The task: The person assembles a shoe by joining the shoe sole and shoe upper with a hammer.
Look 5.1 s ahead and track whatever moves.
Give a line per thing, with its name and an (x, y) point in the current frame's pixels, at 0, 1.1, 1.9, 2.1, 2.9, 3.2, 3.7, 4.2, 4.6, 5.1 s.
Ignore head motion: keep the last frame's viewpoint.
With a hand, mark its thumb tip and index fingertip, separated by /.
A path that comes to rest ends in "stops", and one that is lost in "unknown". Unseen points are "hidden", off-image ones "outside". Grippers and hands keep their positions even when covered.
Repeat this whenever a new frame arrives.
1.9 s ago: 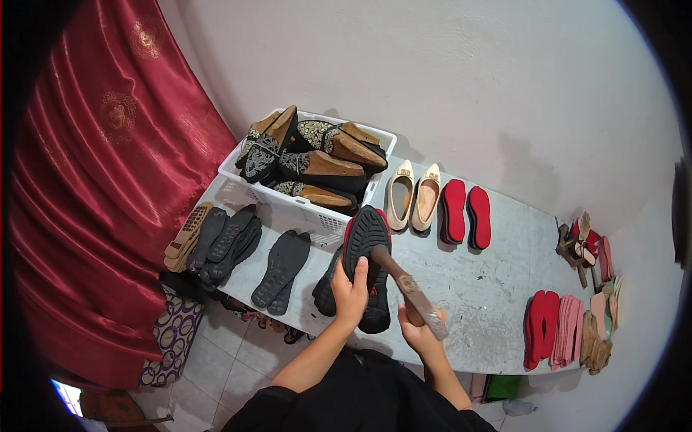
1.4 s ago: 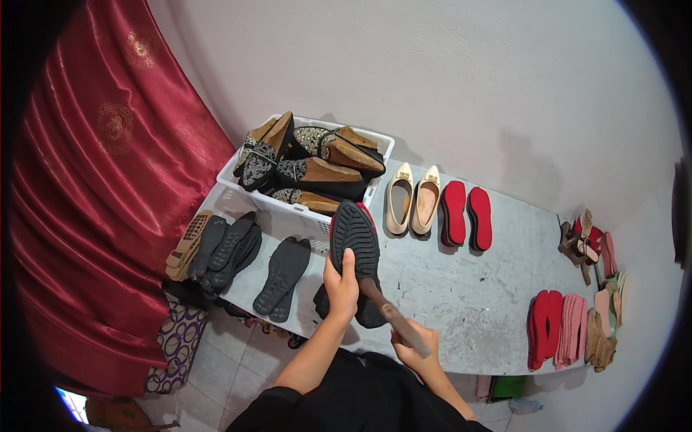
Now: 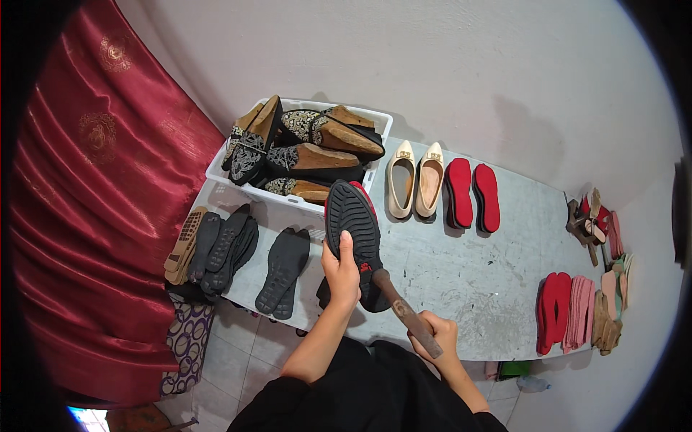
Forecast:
hammer with wooden handle: (411, 320) (439, 275) (401, 295) (408, 281) (416, 307) (419, 321) (408, 336) (408, 327) (413, 318) (429, 307)
black sole joined to red insole: (357, 244) (389, 269) (377, 262) (382, 267) (359, 253) (352, 254) (346, 253) (341, 250) (353, 250) (368, 261)
left hand: (343, 233)/(348, 227) (391, 261)/(378, 256) (378, 256)/(366, 251) (387, 261)/(373, 254) (356, 245)/(351, 238) (348, 242)/(343, 236) (341, 240)/(333, 233) (335, 239)/(327, 230) (349, 242)/(343, 236) (365, 252)/(358, 244)
right hand: (409, 330)/(416, 326) (418, 285)/(422, 278) (403, 310)/(405, 304) (399, 301)/(409, 292) (411, 317)/(418, 313) (410, 330)/(416, 326) (408, 339)/(412, 336) (404, 339)/(411, 332) (403, 329)/(409, 323) (412, 315)/(420, 318)

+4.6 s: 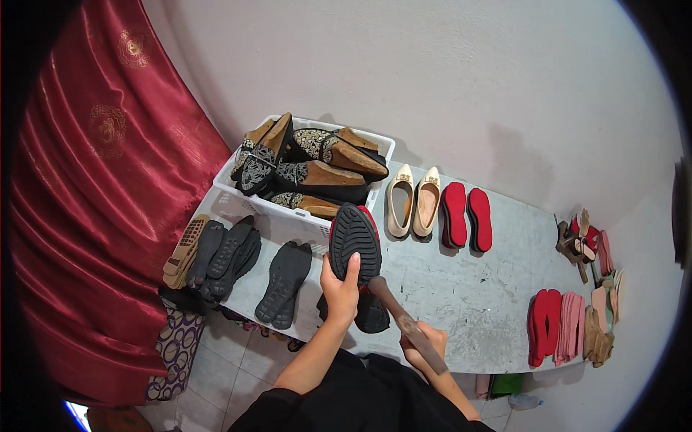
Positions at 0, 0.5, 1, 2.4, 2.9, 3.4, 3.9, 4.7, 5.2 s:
hammer with wooden handle: (411, 328) (428, 316) (440, 305) (441, 295) (443, 293) (422, 314) (441, 303) (417, 318) (409, 325)
black sole joined to red insole: (358, 262) (371, 272) (385, 280) (393, 283) (397, 282) (389, 283) (383, 288) (371, 291) (373, 292)
left hand: (355, 254)/(349, 249) (369, 264)/(361, 257) (386, 273)/(375, 267) (398, 278)/(384, 272) (401, 278)/(385, 271) (391, 281)/(370, 270) (388, 282)/(372, 274) (373, 279)/(363, 265) (375, 280)/(367, 268)
right hand: (402, 338)/(407, 333) (412, 324)/(419, 326) (419, 312)/(424, 311) (424, 301)/(430, 302) (423, 302)/(430, 301) (415, 326)/(420, 323) (425, 316)/(430, 310) (418, 326)/(426, 323) (400, 332)/(416, 327)

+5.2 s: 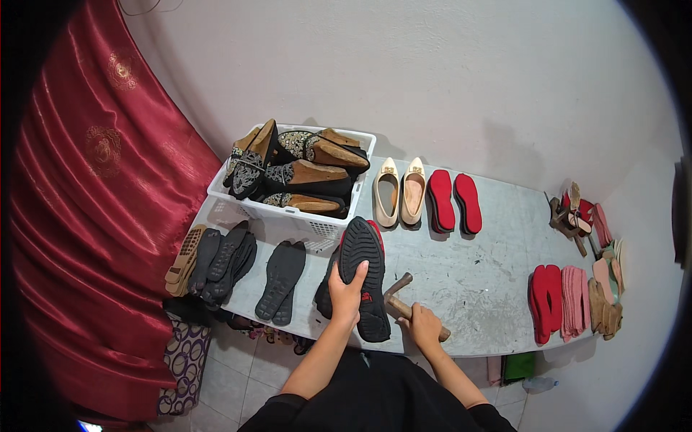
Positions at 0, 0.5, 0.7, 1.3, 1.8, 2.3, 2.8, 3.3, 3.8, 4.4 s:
black sole joined to red insole: (364, 278) (351, 272) (342, 265) (338, 258) (355, 269) (379, 280) (448, 253) (475, 221) (470, 207) (471, 205)
left hand: (365, 265)/(357, 255) (354, 258)/(349, 250) (345, 248)/(340, 242) (325, 239)/(334, 238) (345, 252)/(346, 226) (364, 245)/(373, 235) (438, 221)/(441, 217) (464, 208)/(466, 200) (464, 190)/(466, 186) (464, 192)/(469, 185)
right hand: (399, 320)/(415, 313) (399, 310)/(410, 298) (369, 325)/(375, 306) (357, 314)/(344, 301) (371, 327)/(359, 313) (391, 338)/(385, 322) (458, 295)/(463, 285) (476, 260)/(471, 259) (469, 231)/(472, 230) (470, 230)/(480, 220)

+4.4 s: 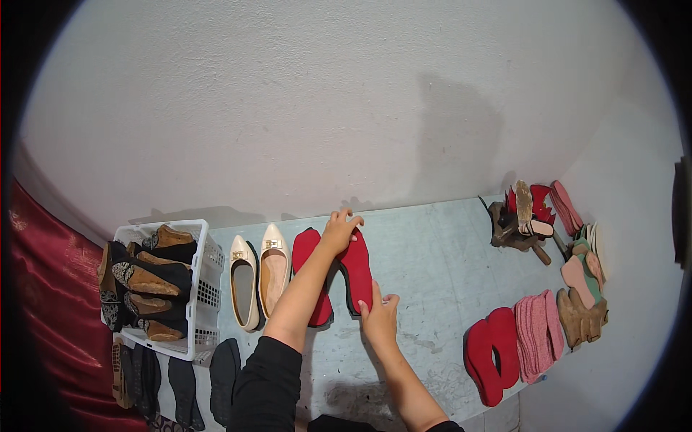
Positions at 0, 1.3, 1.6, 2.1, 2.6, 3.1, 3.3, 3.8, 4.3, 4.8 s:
red insole with grey underside: (483, 362) (483, 362) (483, 362) (480, 360) (457, 368) (354, 413) (311, 416) (267, 412) (267, 406) (273, 391)
black rubber sole: (225, 380) (225, 380) (225, 380) (225, 380) (225, 380) (225, 380) (225, 380) (225, 380) (236, 383) (242, 396)
left hand: (356, 238)/(361, 228) (435, 404)/(444, 396) (479, 367)/(494, 360) (482, 366)/(492, 361) (451, 369)/(430, 356) (349, 415)/(337, 399) (286, 409)/(289, 403) (240, 390)/(221, 378) (242, 397)/(238, 378) (267, 418)/(244, 393)
right hand: (363, 301)/(377, 284) outside (484, 411)/(493, 403) (470, 387)/(492, 368) (459, 402)/(455, 391) (363, 414)/(353, 394) (319, 421)/(310, 402) (273, 415)/(274, 398) (274, 406)/(274, 391) (275, 398)/(260, 386)

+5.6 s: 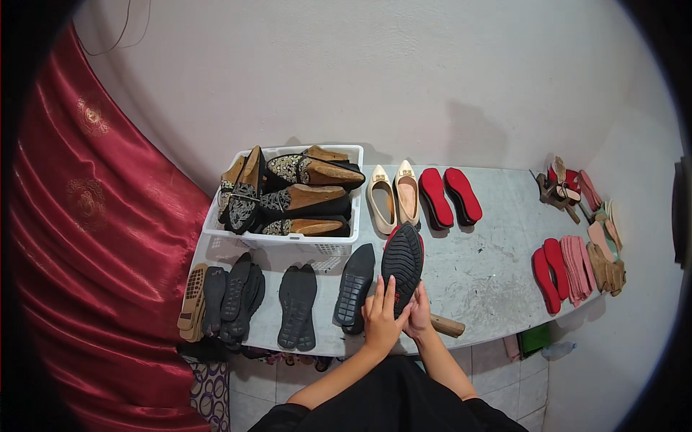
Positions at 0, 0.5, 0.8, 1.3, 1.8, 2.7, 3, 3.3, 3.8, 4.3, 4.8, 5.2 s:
hammer with wooden handle: (435, 322) (435, 322) (435, 322) (435, 322) (417, 314) (393, 306) (390, 301) (390, 293) (392, 289) (381, 305) (389, 296) (383, 318)
red insole with grey underside: (408, 274) (407, 272) (408, 271) (378, 291) (358, 290) (356, 293) (353, 291) (355, 290) (360, 288) (355, 287) stops
black rubber sole: (401, 274) (404, 276) (406, 274) (381, 294) (360, 292) (356, 297) (353, 295) (355, 293) (361, 291) (354, 290) stops
left hand: (409, 307)/(392, 278) (382, 298)/(374, 278) (392, 308)/(382, 290) (385, 282)/(386, 275) (360, 276)/(357, 269) (360, 286)/(357, 276) (359, 285)/(358, 277) (360, 283)/(358, 278) (368, 284)/(365, 275) (357, 285)/(357, 278) (354, 283)/(353, 278) (359, 280)/(353, 279)
right hand: (419, 282)/(397, 275) (414, 274)/(393, 273) (412, 271)/(396, 270) (383, 300)/(382, 287) (419, 325)/(427, 311) (381, 317)/(394, 301) (376, 313)/(388, 296) (384, 306)/(396, 292) (384, 302)/(396, 291) (379, 315)/(388, 303) (385, 311)/(397, 301) (380, 323)/(388, 313)

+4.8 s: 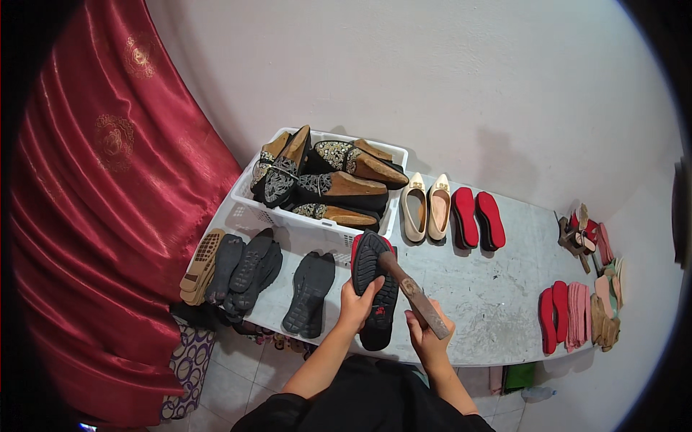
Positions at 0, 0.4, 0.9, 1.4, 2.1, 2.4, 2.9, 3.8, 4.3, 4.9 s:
hammer with wooden handle: (416, 299) (406, 320) (417, 304) (401, 315) (425, 303) (420, 306) (414, 316) (406, 328) (408, 334) (402, 340)
red insole with grey underside: (372, 286) (375, 286) (368, 283) (374, 282) (367, 283) (368, 281) (362, 282) (345, 275) (333, 267) (328, 262)
black rubber sole: (375, 289) (377, 289) (372, 287) (376, 285) (370, 285) (371, 283) (365, 284) (347, 277) (335, 269) (330, 264)
left hand: (379, 281)/(378, 276) (385, 279)/(379, 277) (377, 278)/(375, 274) (384, 277)/(380, 272) (373, 274)/(371, 269) (369, 269)/(368, 264) (358, 265)/(361, 261) (328, 250)/(332, 242) (312, 243)/(316, 234) (306, 241)/(311, 233)
right hand: (405, 314)/(418, 307) (398, 325)/(408, 317) (402, 317)/(417, 310) (398, 324)/(408, 315) (407, 313)/(420, 307) (405, 320)/(417, 312) (398, 328)/(413, 317) (394, 337)/(404, 330) (399, 343)/(409, 336) (399, 354)/(409, 345)

